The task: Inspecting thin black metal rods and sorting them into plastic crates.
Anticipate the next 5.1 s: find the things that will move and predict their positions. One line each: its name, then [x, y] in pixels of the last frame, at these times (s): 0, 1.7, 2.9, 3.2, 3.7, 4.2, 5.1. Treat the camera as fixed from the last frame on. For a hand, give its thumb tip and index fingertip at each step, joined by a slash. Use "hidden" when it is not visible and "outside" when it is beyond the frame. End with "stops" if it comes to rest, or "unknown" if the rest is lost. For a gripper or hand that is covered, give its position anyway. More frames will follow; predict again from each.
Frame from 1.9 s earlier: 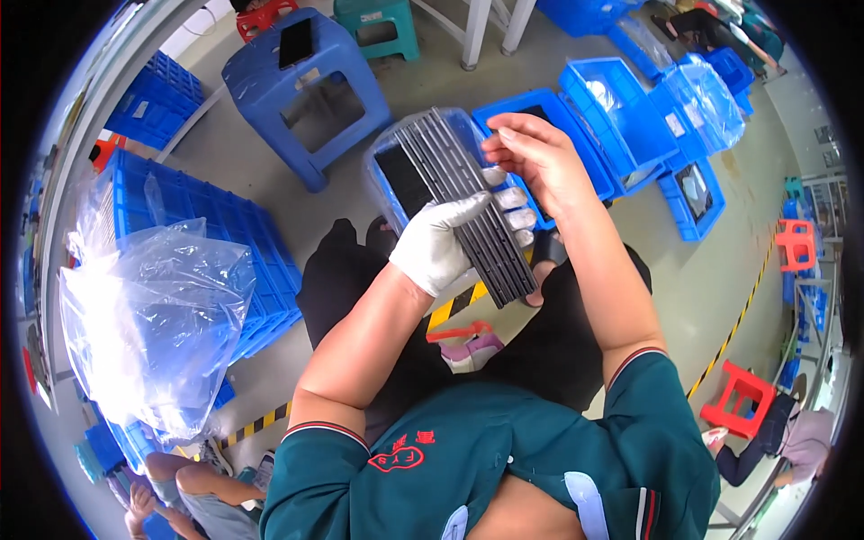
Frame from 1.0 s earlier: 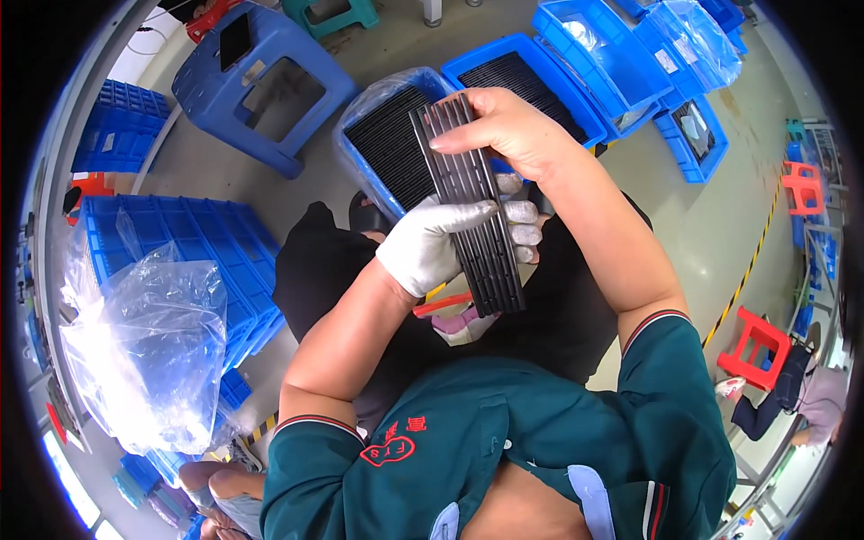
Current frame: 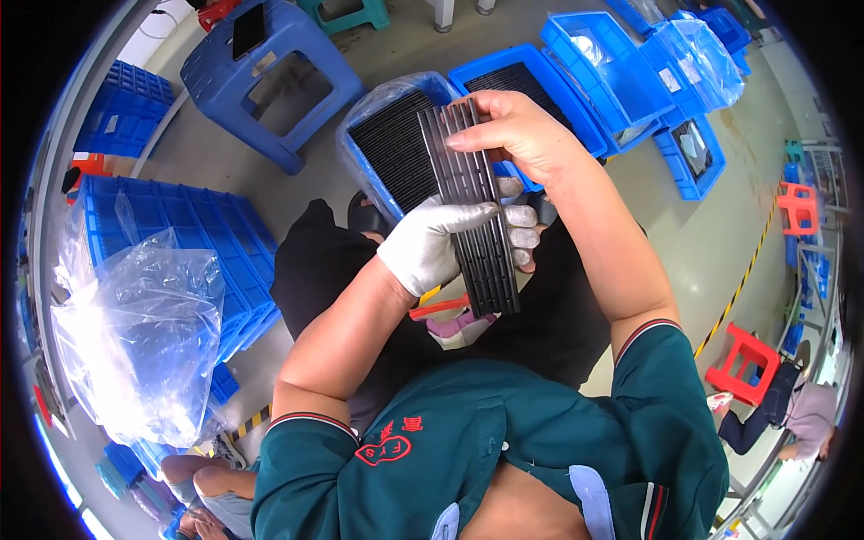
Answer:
bundle of thin black metal rods: [471, 204] [463, 202] [480, 223] [480, 220] [437, 185] [433, 184] [431, 178]
left hand: [489, 203]/[519, 184] [482, 197]/[506, 177] [501, 222]/[525, 205] [498, 218]/[525, 199] [462, 177]/[475, 155] [460, 174]/[468, 158] [453, 169]/[460, 151]
right hand: [449, 139]/[445, 122] [453, 125]/[448, 110] [442, 141]/[432, 123] [445, 123]/[435, 108] [479, 122]/[464, 119] [455, 140]/[450, 133] [451, 140]/[446, 130]

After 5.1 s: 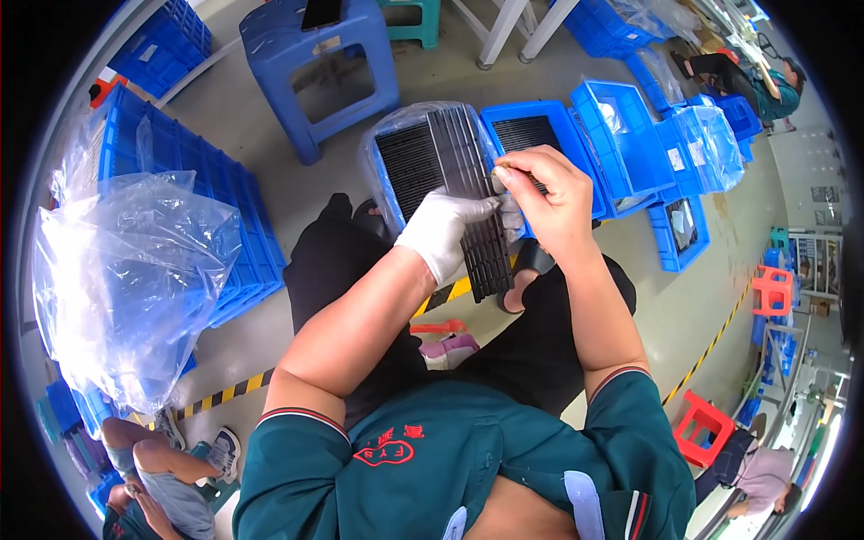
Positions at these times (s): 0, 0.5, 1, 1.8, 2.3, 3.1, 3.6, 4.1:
right hand: [505, 173]/[503, 163] [499, 181]/[497, 172] [497, 185]/[495, 180] [495, 180]/[493, 171] [501, 179]/[501, 170] [491, 177]/[491, 168] [483, 190]/[482, 181] [484, 184]/[486, 176]

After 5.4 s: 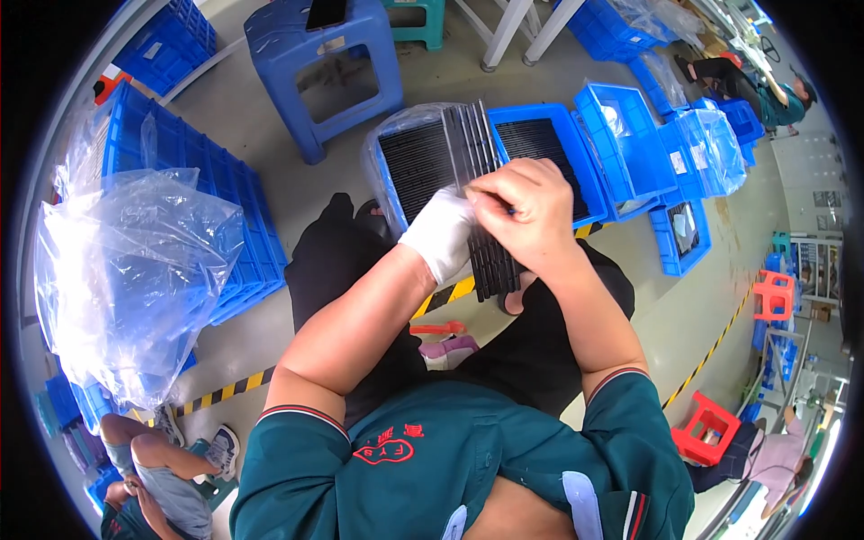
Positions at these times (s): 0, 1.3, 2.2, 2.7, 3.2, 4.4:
bundle of thin black metal rods: [481, 197] [443, 181] [442, 182] [435, 179] stops
left hand: [497, 196]/[502, 188] [454, 151]/[467, 147] [452, 151]/[464, 145] [449, 149]/[462, 143] stops

